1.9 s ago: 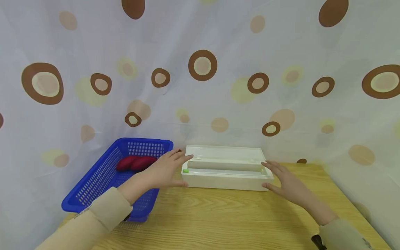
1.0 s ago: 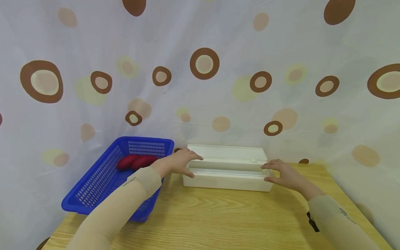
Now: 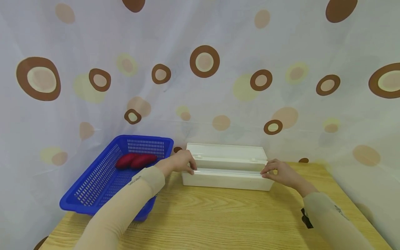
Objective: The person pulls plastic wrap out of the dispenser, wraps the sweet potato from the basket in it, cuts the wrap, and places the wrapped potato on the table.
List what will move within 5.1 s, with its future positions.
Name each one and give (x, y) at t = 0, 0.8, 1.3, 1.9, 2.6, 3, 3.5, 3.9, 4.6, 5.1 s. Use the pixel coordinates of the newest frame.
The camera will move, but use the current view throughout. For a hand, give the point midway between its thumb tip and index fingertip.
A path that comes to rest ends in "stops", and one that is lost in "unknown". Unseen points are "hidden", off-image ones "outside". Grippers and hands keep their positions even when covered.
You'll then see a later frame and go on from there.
clear plastic wrap sheet: (227, 172) (228, 171) (228, 170) (229, 168) (229, 166) (230, 164) (230, 162) (230, 159) (231, 156) (230, 154)
left hand: (200, 171) (199, 168) (200, 164) (200, 160) (199, 155) (199, 153) (200, 148) (200, 145) (199, 140) (199, 136)
right hand: (264, 174) (264, 172) (265, 169) (268, 165) (269, 162) (270, 158) (272, 155) (273, 152) (274, 146) (275, 142)

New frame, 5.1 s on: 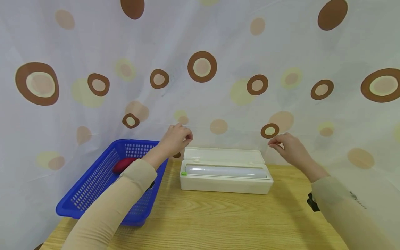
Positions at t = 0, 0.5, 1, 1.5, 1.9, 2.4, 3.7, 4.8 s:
clear plastic wrap sheet: (228, 157) (228, 155) (228, 153) (228, 151) stops
left hand: (197, 140) (196, 137) (196, 135) (197, 132) (197, 130) (197, 128) (197, 126) (196, 122)
right hand: (271, 145) (272, 142) (273, 140) (274, 139) (275, 137) (275, 135) (276, 133) (276, 130)

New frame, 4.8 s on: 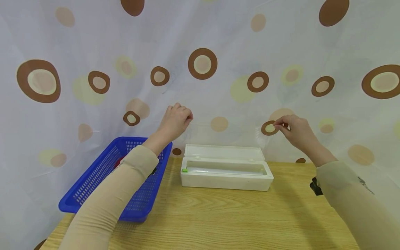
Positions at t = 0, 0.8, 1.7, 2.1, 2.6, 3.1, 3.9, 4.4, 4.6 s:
clear plastic wrap sheet: (229, 146) (229, 145) (232, 150) (233, 155) (234, 163) (234, 175) (231, 191) (231, 197) (230, 199)
left hand: (197, 120) (197, 120) (197, 131) (197, 138) (196, 155) (194, 176) (192, 203) (193, 214) (192, 216)
right hand: (277, 127) (277, 127) (284, 137) (288, 145) (293, 158) (295, 178) (289, 201) (283, 211) (283, 215)

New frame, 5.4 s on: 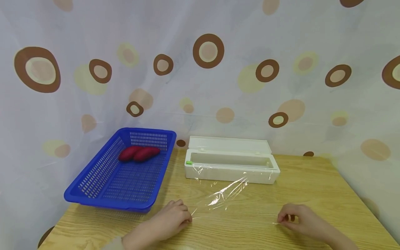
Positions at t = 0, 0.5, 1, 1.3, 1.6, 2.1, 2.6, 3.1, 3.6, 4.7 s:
left hand: (194, 220) (191, 222) (191, 196) (183, 173) (175, 156) (164, 141) (163, 135) (160, 144) (159, 152) (159, 155)

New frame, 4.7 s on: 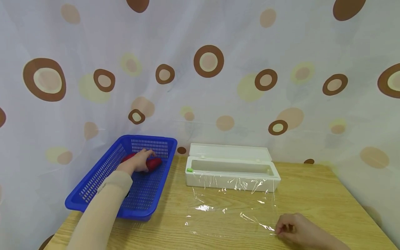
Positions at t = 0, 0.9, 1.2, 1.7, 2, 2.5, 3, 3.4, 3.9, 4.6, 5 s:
red-purple sweet potato: (149, 165) (149, 167) (148, 165) (149, 161) (151, 158) (154, 154) (163, 155) (176, 157) (192, 161) (217, 183) (226, 191)
left hand: (159, 161) (158, 165) (157, 163) (158, 159) (159, 156) (163, 152) (172, 155) (182, 156) (196, 161) (219, 182) (227, 188)

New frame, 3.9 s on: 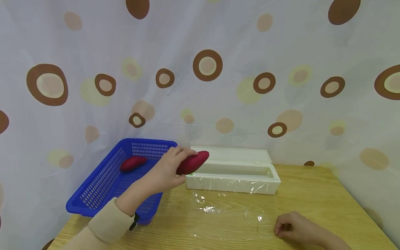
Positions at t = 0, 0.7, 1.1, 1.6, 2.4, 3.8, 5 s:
red-purple sweet potato: (191, 163) (216, 184) (225, 193) (230, 202) (235, 217) (234, 211) (233, 210)
left hand: (196, 163) (219, 184) (227, 190) (232, 199) (237, 214) (228, 205) (197, 227)

